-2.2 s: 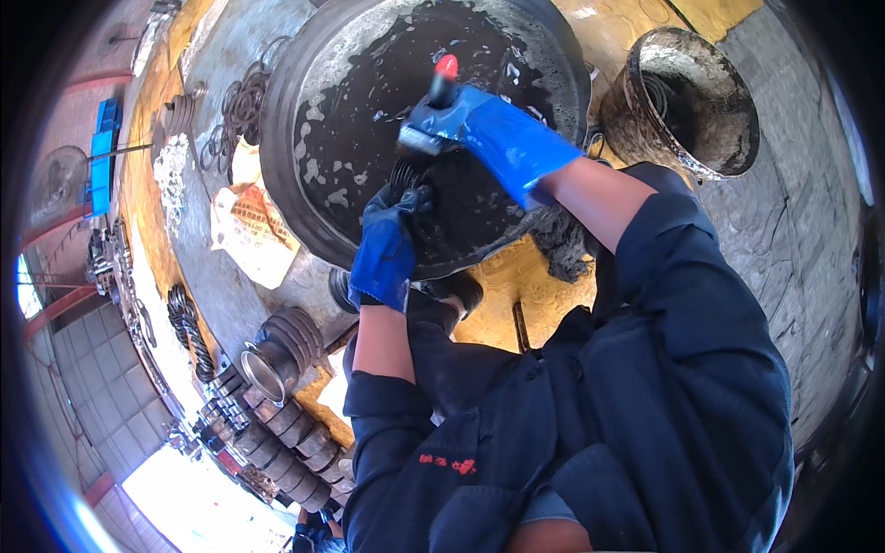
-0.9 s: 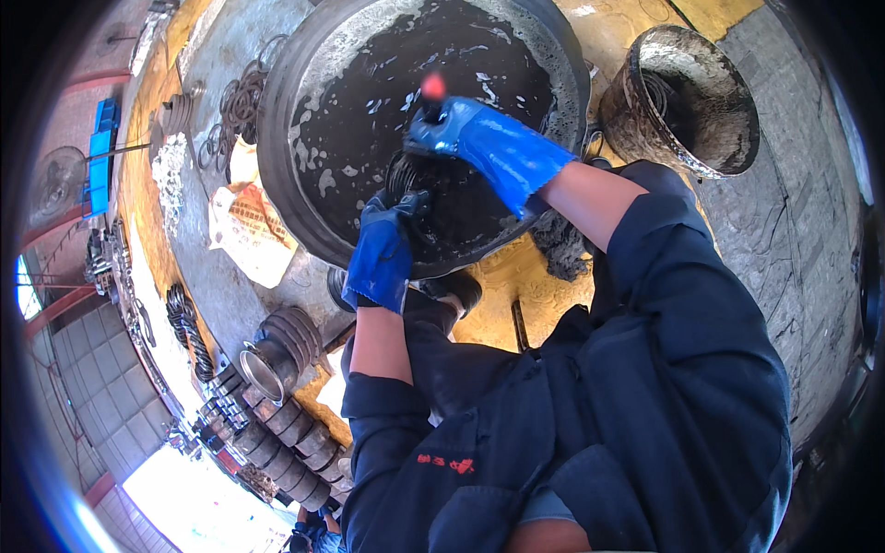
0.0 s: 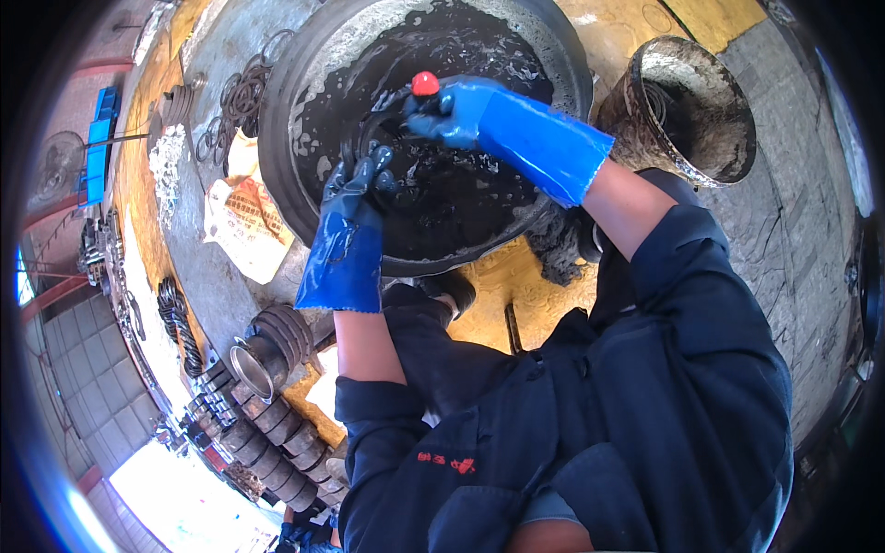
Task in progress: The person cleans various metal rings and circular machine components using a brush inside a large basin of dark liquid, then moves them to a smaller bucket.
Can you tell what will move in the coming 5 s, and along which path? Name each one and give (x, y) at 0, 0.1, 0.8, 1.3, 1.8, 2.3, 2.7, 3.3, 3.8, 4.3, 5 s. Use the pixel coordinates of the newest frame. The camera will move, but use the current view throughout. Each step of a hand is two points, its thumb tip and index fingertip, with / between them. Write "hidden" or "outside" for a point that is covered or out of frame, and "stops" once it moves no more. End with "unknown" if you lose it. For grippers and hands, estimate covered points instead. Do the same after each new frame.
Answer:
paintbrush with red-tipped black handle: (425, 113) (425, 129) (439, 153) (437, 142) (472, 99) (457, 149) (439, 122) (464, 105) (444, 100) (446, 218) (437, 145)
bunch of dark metal rings: (384, 145) (384, 145) (394, 143) (423, 163) (445, 184) (424, 199) (423, 190) (438, 165) (432, 153) (409, 190) (431, 194)
left hand: (370, 161)/(372, 148) (367, 158)/(371, 143) (395, 161)/(400, 143) (402, 161)/(412, 153) (434, 192)/(430, 184) (403, 166)/(390, 160) (387, 171)/(417, 166) (429, 158)/(439, 156) (427, 146)/(441, 144) (398, 161)/(414, 149) (425, 205)/(433, 186)
right hand: (413, 127)/(419, 111) (403, 135)/(398, 112) (419, 158)/(421, 162) (435, 141)/(438, 125) (458, 109)/(459, 113) (456, 177)/(458, 177) (424, 148)/(429, 147) (444, 117)/(454, 114) (437, 95)/(443, 94) (453, 221)/(447, 207) (424, 155)/(430, 154)

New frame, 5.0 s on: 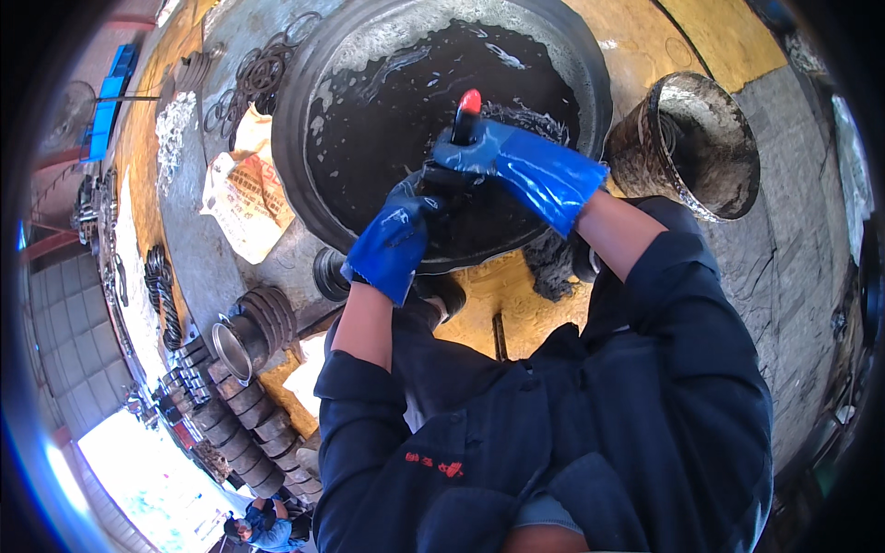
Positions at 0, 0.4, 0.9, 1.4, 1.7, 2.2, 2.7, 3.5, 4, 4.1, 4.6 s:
paintbrush with red-tipped black handle: (456, 144) (453, 128) (501, 104) (476, 105) (457, 117) (462, 114) (518, 82) (454, 111) (478, 120) (492, 103) (457, 108)
bunch of dark metal rings: (445, 191) (443, 183) (462, 170) (442, 175) (441, 171) (446, 167) (460, 145) (433, 179) (438, 182) (450, 170) (423, 183)
left hand: (437, 201)/(448, 183) (434, 203)/(442, 182) (461, 174)/(469, 165) (433, 194)/(443, 179) (440, 193)/(447, 177) (453, 192)/(464, 174) (465, 169)/(470, 163) (443, 194)/(447, 178) (449, 191)/(455, 182) (455, 183)/(462, 176) (432, 192)/(444, 184)
right hand: (443, 151)/(448, 152) (437, 139)/(441, 139) (483, 107)/(497, 107) (446, 117)/(444, 118) (443, 125)/(453, 122) (449, 123)/(457, 124) (501, 87)/(513, 90) (438, 119)/(440, 124) (470, 116)/(482, 114) (478, 104)/(487, 106) (443, 112)/(444, 117)

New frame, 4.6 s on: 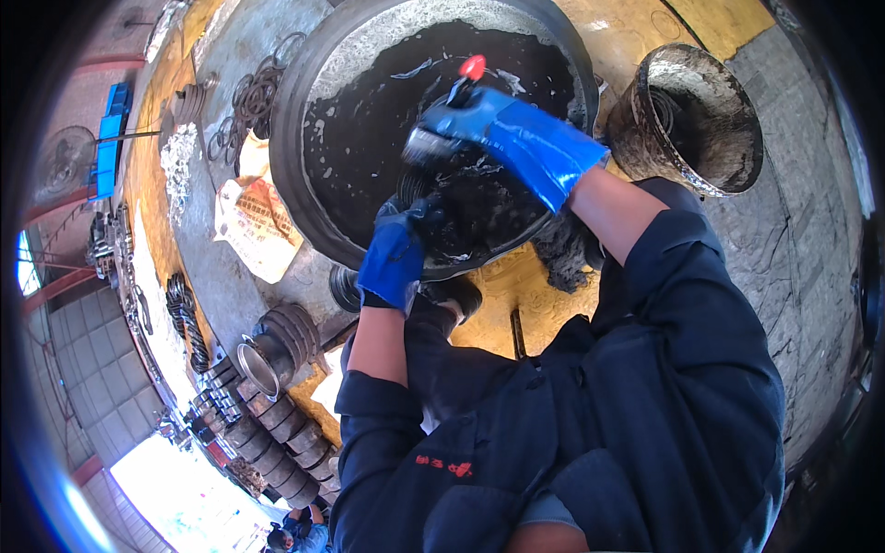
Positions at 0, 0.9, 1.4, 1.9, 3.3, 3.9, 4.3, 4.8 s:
paintbrush with red-tipped black handle: (445, 113) (473, 119) (511, 83) (433, 137) (423, 153) (444, 133) (498, 81) (417, 144)
bunch of dark metal rings: (422, 191) (439, 176) (455, 149) (418, 191) (422, 203) (427, 189) (456, 152) (414, 206)
left hand: (431, 199)/(442, 190) (443, 196)/(448, 179) (452, 173)/(463, 166) (418, 211)/(424, 194) (426, 213)/(429, 197) (436, 211)/(441, 192) (465, 174)/(469, 167) (432, 209)/(441, 197)
right hand: (432, 119)/(435, 123) (453, 129)/(467, 126) (491, 87)/(499, 87) (429, 140)/(435, 135) (414, 157)/(418, 156) (430, 144)/(437, 137) (482, 82)/(490, 79) (419, 144)/(427, 141)

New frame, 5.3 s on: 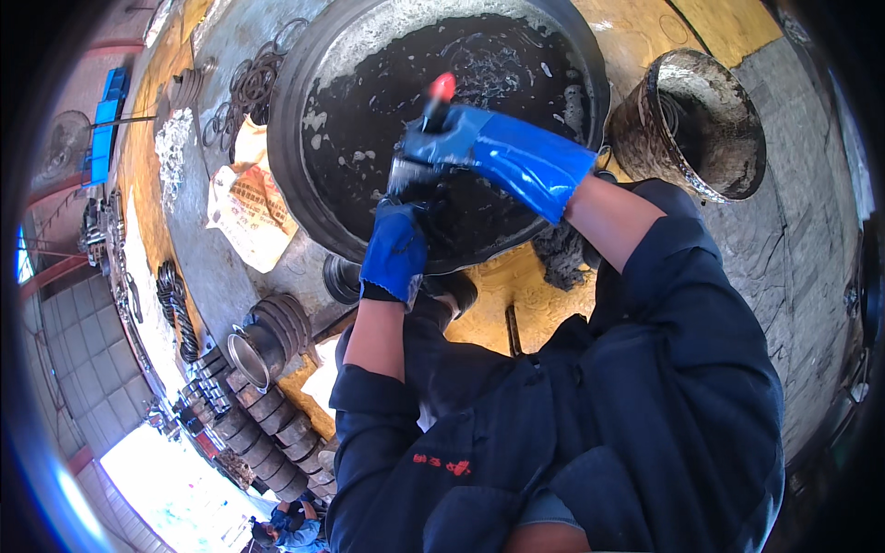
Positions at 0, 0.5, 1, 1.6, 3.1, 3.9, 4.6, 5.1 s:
paintbrush with red-tipped black handle: (425, 135) (503, 91) (494, 87) (445, 124) (462, 106) (514, 75) (466, 108) (475, 113)
bunch of dark metal rings: (420, 196) (460, 159) (447, 165) (433, 182) (435, 171) (461, 136) (438, 165) (442, 162)
left hand: (441, 199)/(452, 188) (461, 179)/(471, 166) (447, 178)/(459, 169) (427, 204)/(428, 190) (431, 203)/(441, 186) (468, 174)/(474, 163) (443, 192)/(447, 176) (446, 189)/(452, 174)
right hand: (427, 138)/(432, 135) (482, 94)/(497, 86) (478, 92)/(485, 93) (429, 133)/(432, 136) (440, 115)/(442, 119) (493, 74)/(503, 77) (449, 112)/(459, 112) (454, 118)/(474, 108)

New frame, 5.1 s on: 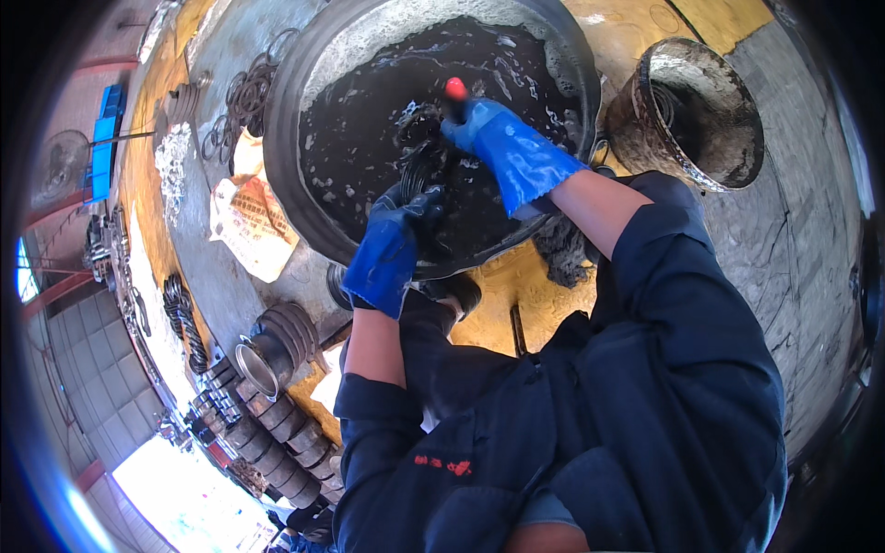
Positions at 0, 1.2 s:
paintbrush with red-tipped black handle: (455, 119) (421, 122)
bunch of dark metal rings: (425, 171) (414, 188)
right hand: (435, 126)/(455, 114) (409, 137)/(412, 135)

